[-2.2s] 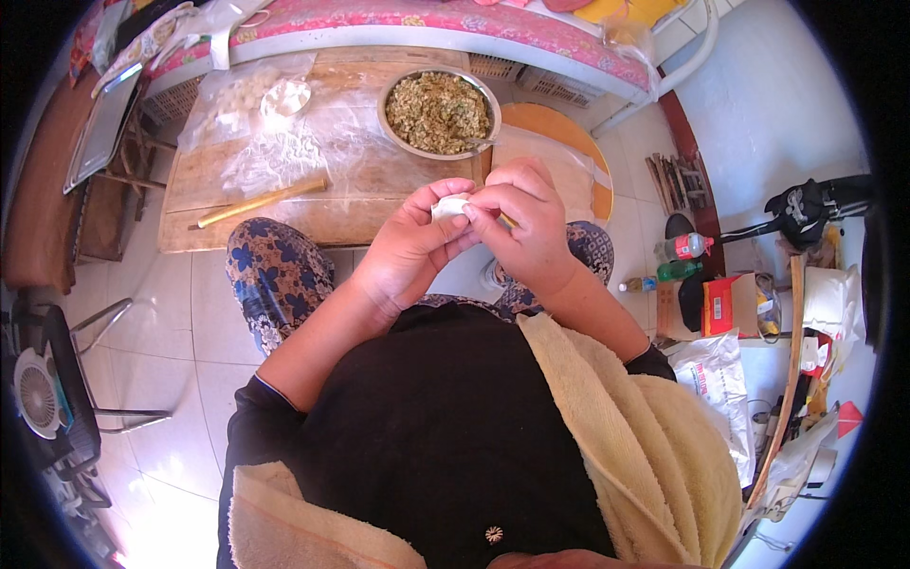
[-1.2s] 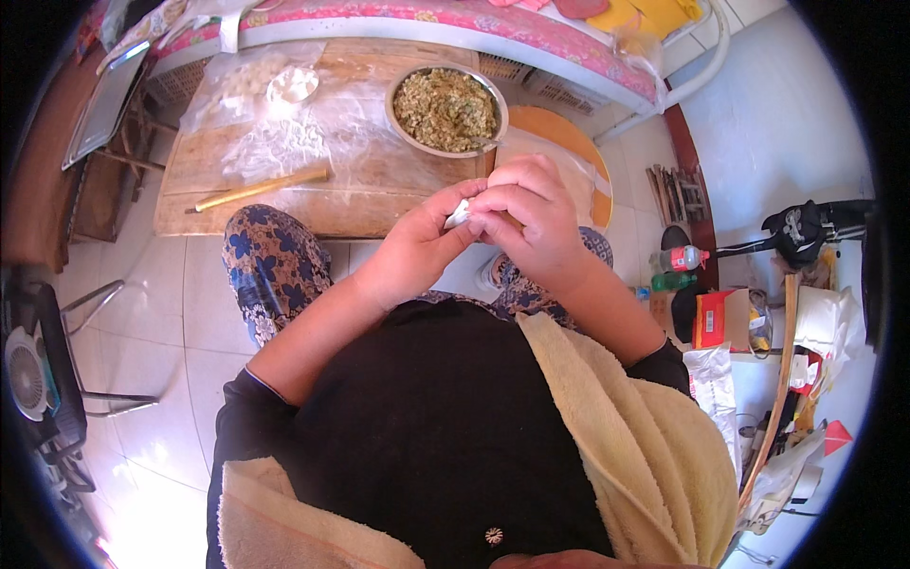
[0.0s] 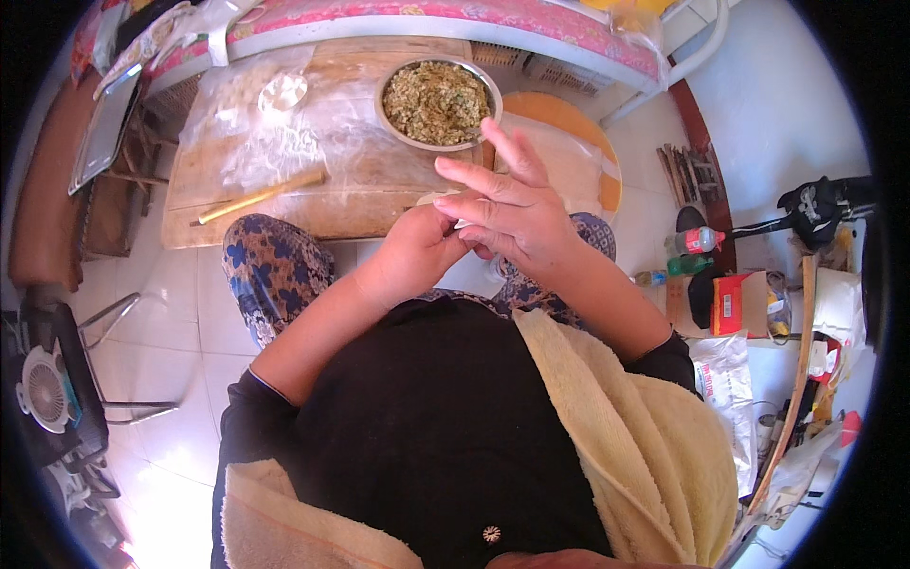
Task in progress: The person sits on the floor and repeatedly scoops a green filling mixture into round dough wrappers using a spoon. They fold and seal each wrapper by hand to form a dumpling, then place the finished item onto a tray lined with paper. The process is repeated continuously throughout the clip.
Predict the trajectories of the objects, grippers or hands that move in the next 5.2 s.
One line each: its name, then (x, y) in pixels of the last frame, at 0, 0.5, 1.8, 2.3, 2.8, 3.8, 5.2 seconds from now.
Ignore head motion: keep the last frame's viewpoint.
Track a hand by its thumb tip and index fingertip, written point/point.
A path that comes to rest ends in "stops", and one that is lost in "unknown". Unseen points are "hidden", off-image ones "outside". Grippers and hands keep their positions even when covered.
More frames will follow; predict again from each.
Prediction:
folded dumpling: (466, 225) (629, 205) (565, 213) (567, 214) (573, 206) (596, 169) hidden
round dough wrapper / dumpling: hidden (437, 211) (437, 211) (437, 211) (437, 211) (433, 222) (338, 148)
flat metal filling spoon: (480, 134) (480, 134) (480, 134) (480, 134) (480, 134) (480, 134) (474, 106)
left hand: (480, 239)/(488, 219) (428, 191)/(432, 181) (423, 204)/(421, 205) (422, 205)/(419, 206) (420, 210)/(418, 211) (444, 211)/(434, 194) (325, 129)/(332, 126)
right hand: (466, 229)/(450, 200) (643, 187)/(631, 181) (570, 210)/(571, 208) (576, 209)/(577, 207) (562, 209)/(565, 206) (566, 88)/(558, 92) (485, 115)/(478, 115)

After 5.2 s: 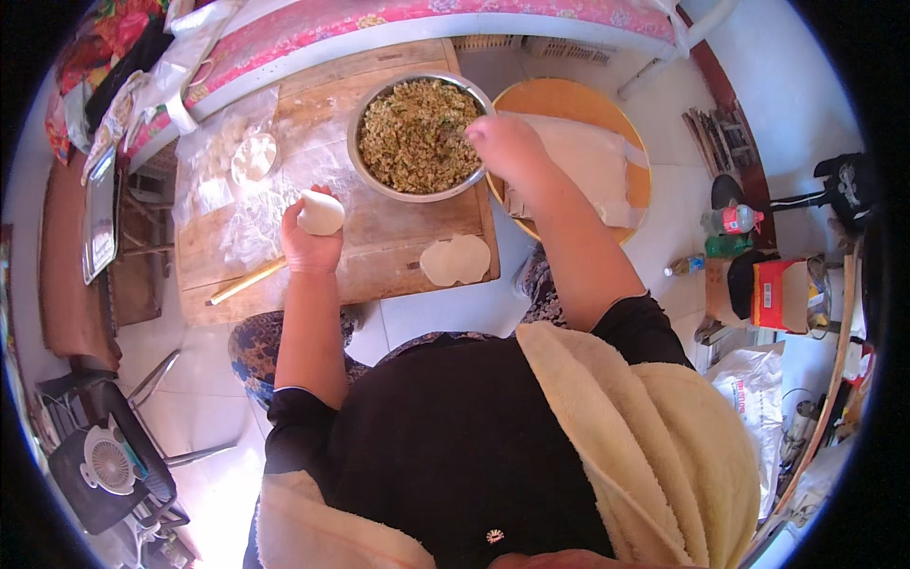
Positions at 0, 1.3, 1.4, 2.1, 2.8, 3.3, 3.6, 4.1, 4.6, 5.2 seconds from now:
round dough wrapper / dumpling: (321, 213) (354, 205) (354, 206) (363, 208) (366, 209) (371, 206) (381, 203) (380, 203) (412, 160) (392, 168)
flat metal filling spoon: (462, 134) (455, 157) (454, 164) (467, 170) (472, 133) (462, 125) (469, 137) (459, 152) (441, 148) (468, 147)
left hand: (301, 198)/(310, 187) (338, 191)/(350, 178) (338, 191)/(350, 178) (347, 195)/(361, 182) (352, 196)/(365, 183) (350, 191)/(372, 176) (356, 185)/(382, 172) (358, 186)/(379, 172) (380, 149)/(405, 137) (363, 159)/(388, 142)
right hand: (479, 139)/(472, 139) (479, 161)/(463, 158) (478, 167)/(462, 166) (486, 163)/(474, 163) (491, 129)/(483, 129) (493, 137)/(479, 130) (488, 143)/(480, 134) (477, 155)/(469, 154) (474, 158)/(460, 144) (485, 153)/(478, 146)

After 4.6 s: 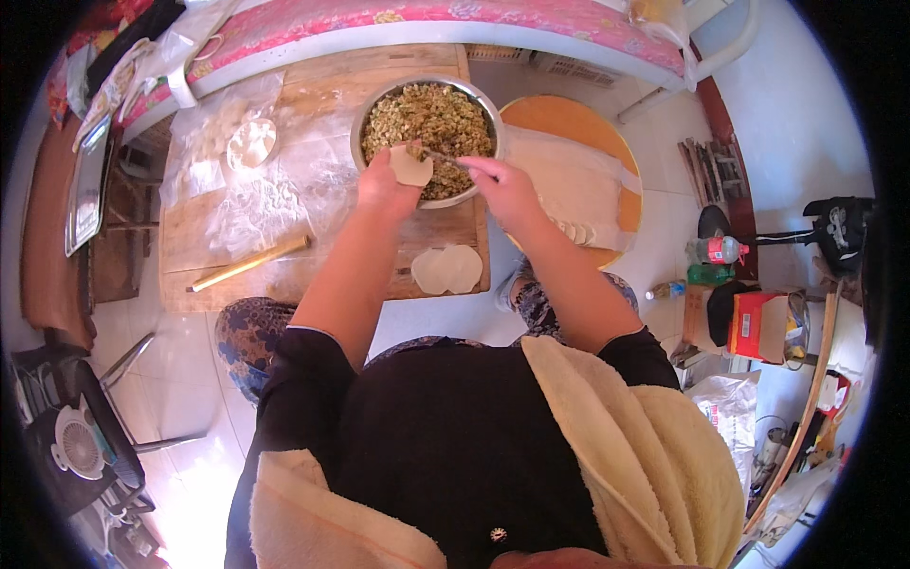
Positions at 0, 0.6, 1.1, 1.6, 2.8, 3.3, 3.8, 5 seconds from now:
round dough wrapper / dumpling: (411, 166) (390, 172) (380, 178) (408, 162) (377, 178) (380, 170) (397, 161) (370, 306)
flat metal filling spoon: (444, 158) (469, 159) (461, 159) (424, 172) (446, 151) (446, 145) (418, 173) hidden
left hand: (380, 151)/(406, 142) (362, 160)/(389, 146) (355, 165)/(379, 150) (379, 152)/(407, 138) (353, 167)/(371, 150) (354, 163)/(376, 145) (369, 152)/(394, 136) (292, 264)/(374, 255)
right hand: (475, 171)/(463, 155) (486, 166)/(479, 159) (488, 164)/(476, 161) (458, 196)/(445, 178) (467, 159)/(460, 155) (478, 157)/(463, 152) (459, 204)/(439, 182) (406, 332)/(401, 334)

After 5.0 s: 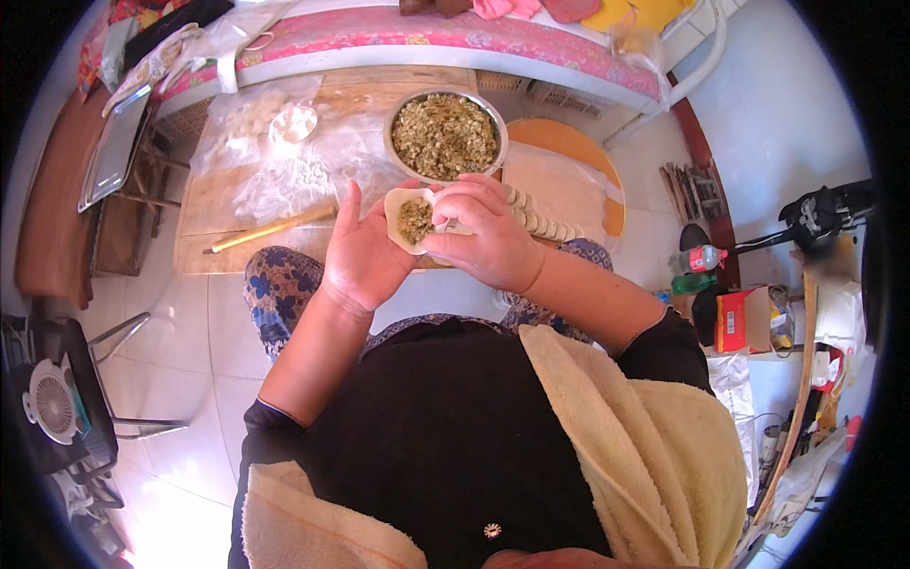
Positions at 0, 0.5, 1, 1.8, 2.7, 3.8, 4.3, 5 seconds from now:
round dough wrapper / dumpling: (412, 220) (416, 248) (420, 239) (429, 251) (443, 261) (429, 239) (439, 255) (435, 243)
left hand: (352, 181)/(421, 181) (446, 259)/(443, 215) (429, 249)/(438, 227) (440, 251)/(449, 227) (447, 254)/(455, 240) (438, 252)/(421, 199) (460, 264)/(453, 209) (441, 248)/(451, 216)
right hand: (438, 249)/(438, 241) (432, 240)/(431, 228) (436, 244)/(431, 229) (435, 246)/(436, 236) (427, 245)/(414, 238) (445, 243)/(444, 222) (443, 246)/(439, 237) (464, 246)/(469, 216)

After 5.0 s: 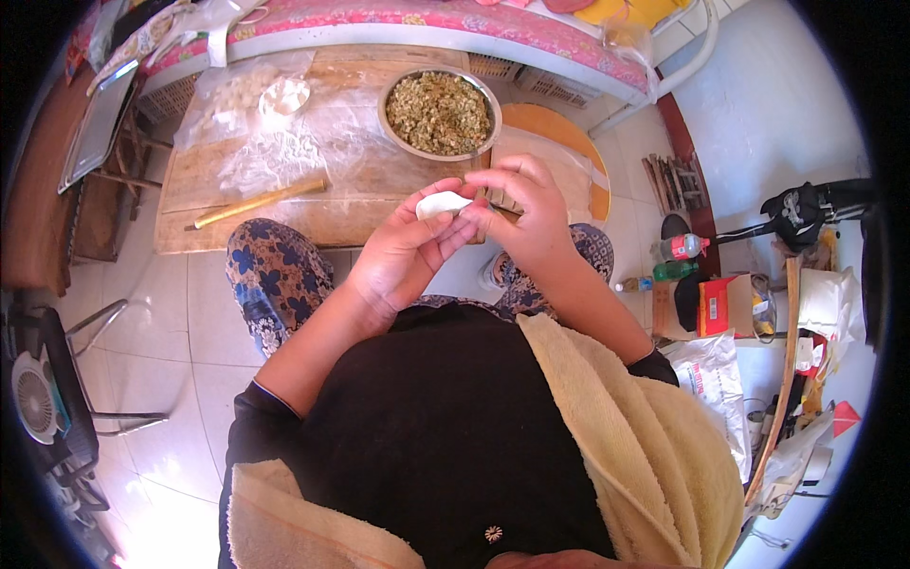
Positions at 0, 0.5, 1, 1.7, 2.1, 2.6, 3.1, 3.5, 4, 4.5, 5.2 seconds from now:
round dough wrapper / dumpling: (442, 205) (447, 211) (444, 216) (447, 220) (446, 221) (464, 218) (544, 201) (622, 167) (536, 181) stops
left hand: (450, 208)/(458, 180) (462, 218)/(467, 186) (466, 225)/(468, 175) (482, 237)/(488, 192) (476, 237)/(480, 189) (486, 235)/(496, 206) (484, 233)/(488, 225) (371, 207)/(368, 198) (383, 212)/(385, 203) stops
right hand: (473, 208)/(478, 179) (470, 210)/(477, 198) (466, 223)/(465, 198) (467, 232)/(467, 219) (466, 230)/(466, 221) (475, 237)/(474, 229) (500, 204)/(485, 202) (612, 171)/(600, 168) (527, 190)/(531, 187) stops

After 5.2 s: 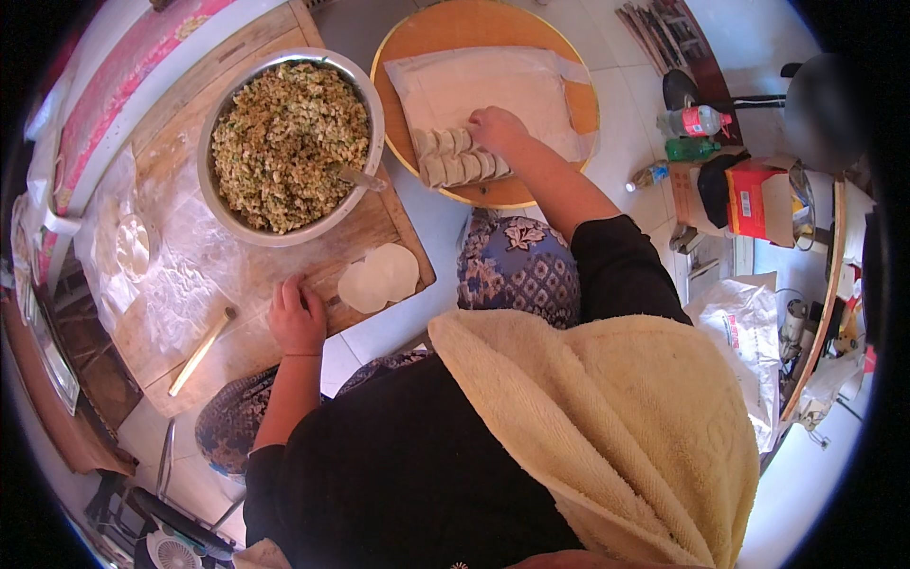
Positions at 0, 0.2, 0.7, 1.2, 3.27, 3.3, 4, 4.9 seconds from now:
round dough wrapper: (363, 286) (363, 286) (363, 286) (346, 282) (281, 295) (264, 286) (242, 239) (253, 201)
flat metal filling spoon: (364, 179) (364, 179) (364, 179) (364, 179) (344, 148) (343, 150) (326, 151) (281, 199)
left hand: (304, 290)/(301, 275) (307, 289)/(304, 275) (343, 269)/(325, 259) (326, 271)/(314, 268) (277, 275)/(274, 273) (269, 275)/(270, 271) (218, 220)/(241, 184) (229, 190)/(250, 156)
right hand: (478, 128)/(475, 124) (497, 114)/(497, 113) (385, 124)/(394, 126) (357, 131)/(362, 124) (364, 143)/(360, 144) (362, 143)/(358, 144) (348, 144)/(333, 144) (331, 216)/(304, 206)

